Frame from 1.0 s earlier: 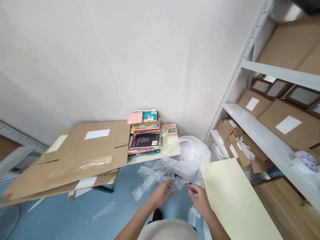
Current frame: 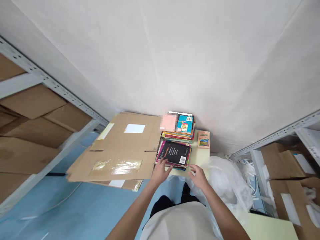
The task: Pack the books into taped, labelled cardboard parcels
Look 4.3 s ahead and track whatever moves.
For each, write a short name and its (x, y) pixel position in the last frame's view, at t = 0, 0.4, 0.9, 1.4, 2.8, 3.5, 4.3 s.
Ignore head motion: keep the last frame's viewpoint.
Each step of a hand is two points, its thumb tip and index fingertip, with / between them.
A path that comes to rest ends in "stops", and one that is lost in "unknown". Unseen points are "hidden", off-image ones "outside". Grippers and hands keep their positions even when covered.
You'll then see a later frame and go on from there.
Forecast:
magenta cartoon book: (162, 151) (162, 151) (162, 151) (165, 145) (181, 150) (139, 198) hidden
left hand: (170, 166)/(168, 160) (166, 160)/(162, 154) (160, 165)/(158, 161) unknown
right hand: (188, 173)/(187, 166) (182, 167)/(185, 157) (182, 170)/(185, 160) (183, 164)/(185, 161) (208, 162)/(211, 161) (195, 202)/(204, 192) outside

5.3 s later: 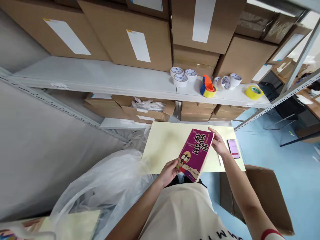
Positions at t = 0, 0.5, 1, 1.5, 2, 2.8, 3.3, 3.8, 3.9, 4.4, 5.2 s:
magenta cartoon book: (195, 154) (192, 140) (194, 141) (193, 143) (194, 149) (194, 145) (200, 137) (204, 141) (201, 142) (178, 150) (168, 147)
left hand: (178, 161)/(181, 162) (172, 146)/(182, 147) (180, 148)/(180, 149) (177, 156)/(178, 152) (175, 161)/(178, 157) (186, 152)/(185, 145) (193, 140)/(191, 139) (198, 146)/(192, 139) (194, 148)/(189, 142) (170, 158)/(167, 153) (157, 155)/(157, 150)
right hand: (208, 139)/(208, 130) (203, 129)/(205, 127) (210, 129)/(208, 124) (208, 128)/(208, 125) (212, 132)/(209, 128) (203, 132)/(205, 130) (220, 139)/(216, 128) (216, 144)/(216, 134) (212, 145)/(212, 137) (185, 150)/(185, 145) (173, 154)/(178, 145)

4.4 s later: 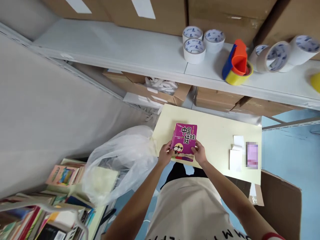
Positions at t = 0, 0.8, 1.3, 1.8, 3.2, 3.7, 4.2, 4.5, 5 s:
magenta cartoon book: (183, 141) (173, 131) (171, 119) stops
orange and blue tape dispenser: (237, 63) (237, 63) (237, 63) (237, 63) (236, 63) (234, 118) (219, 149) stops
left hand: (174, 148)/(172, 141) (163, 140)/(165, 134) (163, 132)/(163, 124) (161, 131)/(161, 124) (233, 70)/(229, 65) (229, 133)/(222, 119) (217, 159)/(214, 148) (214, 160)/(212, 152) (207, 163)/(207, 156)
right hand: (189, 146)/(192, 138) (179, 142)/(186, 134) (177, 133)/(179, 125) (176, 133)/(178, 125) unknown

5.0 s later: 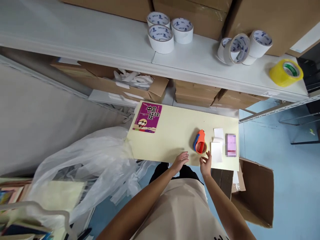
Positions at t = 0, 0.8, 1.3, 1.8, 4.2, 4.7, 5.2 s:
white foam wrapping sheet: hidden hidden hidden hidden (98, 176) (145, 176) (163, 167)
left hand: (188, 160)/(188, 153) (86, 192)/(91, 185) (63, 186)/(70, 176) (71, 186)/(69, 178) (104, 144)/(130, 144) (126, 143)/(122, 131) (123, 140)/(121, 125)
right hand: (200, 158)/(207, 150) (115, 178)/(112, 177) (98, 173)/(93, 176) (82, 178)/(75, 182) (113, 168)/(136, 157) (173, 145)/(176, 145) (182, 143)/(185, 144)

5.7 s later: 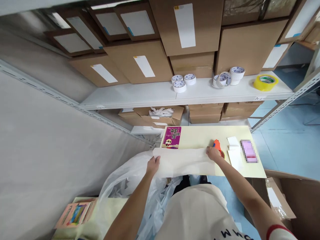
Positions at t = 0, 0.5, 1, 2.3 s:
white foam wrapping sheet: (183, 162) (183, 156) (185, 156) (174, 155)
left hand: (159, 156)/(161, 158) (162, 155)/(159, 154) (179, 168)/(177, 157) (165, 136)/(166, 137)

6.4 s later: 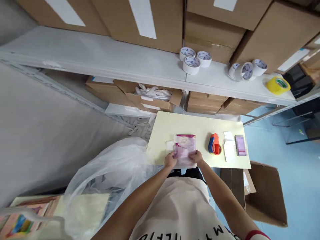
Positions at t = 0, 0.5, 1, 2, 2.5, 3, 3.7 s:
magenta cartoon book: (185, 149) (195, 148) (182, 146) (179, 143) (161, 123) (160, 122) (164, 125)
white foam wrapping sheet: (184, 152) (194, 150) (182, 149) (179, 145) (161, 126) (160, 125) (164, 128)
left hand: (176, 157)/(177, 152) (201, 151)/(199, 146) (177, 150)/(178, 145) (170, 154)/(169, 152) (156, 139)/(157, 136) (156, 139)/(154, 134) (170, 168)/(169, 165)
right hand: (190, 155)/(192, 153) (196, 153)/(199, 149) (187, 159)/(192, 148) (186, 153)/(186, 147) (168, 136)/(171, 130) (167, 136)/(173, 129) (187, 157)/(187, 153)

